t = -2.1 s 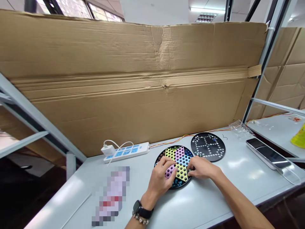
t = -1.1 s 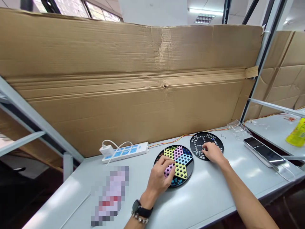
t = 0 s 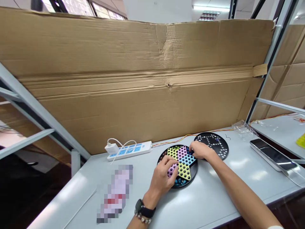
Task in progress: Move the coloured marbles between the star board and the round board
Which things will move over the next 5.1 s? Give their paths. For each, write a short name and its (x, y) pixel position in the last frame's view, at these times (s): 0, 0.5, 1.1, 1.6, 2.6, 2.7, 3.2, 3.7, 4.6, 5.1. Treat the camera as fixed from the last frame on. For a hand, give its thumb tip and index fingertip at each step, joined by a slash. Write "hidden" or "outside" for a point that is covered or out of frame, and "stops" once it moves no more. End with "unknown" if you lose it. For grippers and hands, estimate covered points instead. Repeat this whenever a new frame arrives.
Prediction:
right hand: (196, 154)/(189, 152) (198, 160)/(193, 160) (193, 157)/(192, 158) (201, 142)/(198, 144) (192, 154)/(189, 156) (192, 154)/(190, 157) (191, 154)/(190, 156) (180, 157)/(179, 157) (200, 145)/(198, 144) (190, 154)/(187, 155)

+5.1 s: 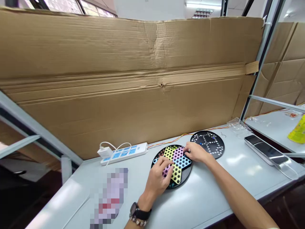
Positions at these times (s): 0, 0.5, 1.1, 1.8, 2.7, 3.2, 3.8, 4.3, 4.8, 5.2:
star-pattern Chinese checkers board: (172, 166) (172, 166) (172, 166) (174, 168) (175, 174) (175, 174) stops
right hand: (187, 154)/(183, 155) (188, 157)/(184, 160) (197, 143)/(196, 143) (183, 155)/(180, 153) (183, 154)/(182, 157) unknown

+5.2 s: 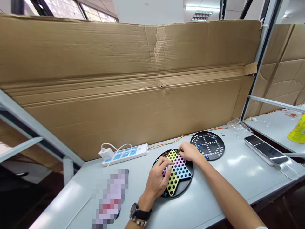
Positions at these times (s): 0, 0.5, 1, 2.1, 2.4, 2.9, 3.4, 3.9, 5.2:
right hand: (181, 152)/(178, 153) (179, 153)/(177, 155) (196, 141)/(195, 140) (180, 153)/(180, 156) (184, 146)/(183, 148) (180, 153)/(180, 156) (195, 142)/(194, 142) (182, 147)/(180, 146) (192, 137)/(189, 139)

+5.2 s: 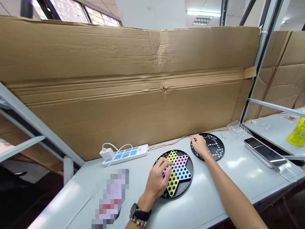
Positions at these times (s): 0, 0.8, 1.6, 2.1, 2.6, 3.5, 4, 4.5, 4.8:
right hand: (192, 138)/(189, 140) (181, 152)/(179, 155) (184, 148)/(184, 150) (195, 140)/(191, 141) (195, 142)/(191, 142) (196, 141)/(194, 142) (197, 139)/(192, 139) (182, 155)/(179, 154) (181, 156)/(179, 158)

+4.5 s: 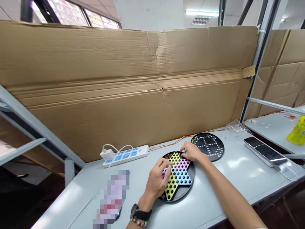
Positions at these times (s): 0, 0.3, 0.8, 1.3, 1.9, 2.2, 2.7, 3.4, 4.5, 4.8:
left hand: (169, 166)/(173, 168) (168, 166)/(173, 168) (168, 166)/(173, 168) (169, 166)/(173, 169) (168, 166)/(173, 169) (165, 164)/(170, 165) (153, 168)/(161, 164) (158, 168)/(163, 165) stops
right hand: (183, 155)/(180, 154) (181, 156)/(179, 158) (186, 158)/(182, 159) (197, 139)/(194, 138) (197, 139)/(194, 139) (197, 137)/(193, 137) (172, 159)/(170, 160) (173, 157)/(174, 157) (182, 149)/(180, 151) (187, 160)/(186, 161)

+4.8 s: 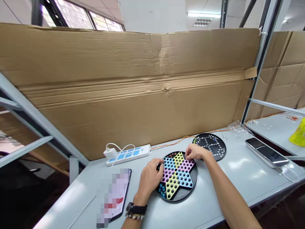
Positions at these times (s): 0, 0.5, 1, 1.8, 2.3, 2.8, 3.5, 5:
left hand: (160, 165)/(164, 164) (161, 165)/(165, 165) (162, 164)/(166, 164) (180, 156)/(176, 152) (176, 154)/(177, 156) (184, 150)/(186, 150) (173, 155)/(174, 158) (175, 154)/(179, 158)
right hand: (189, 159)/(187, 160) (194, 165)/(192, 164) unknown

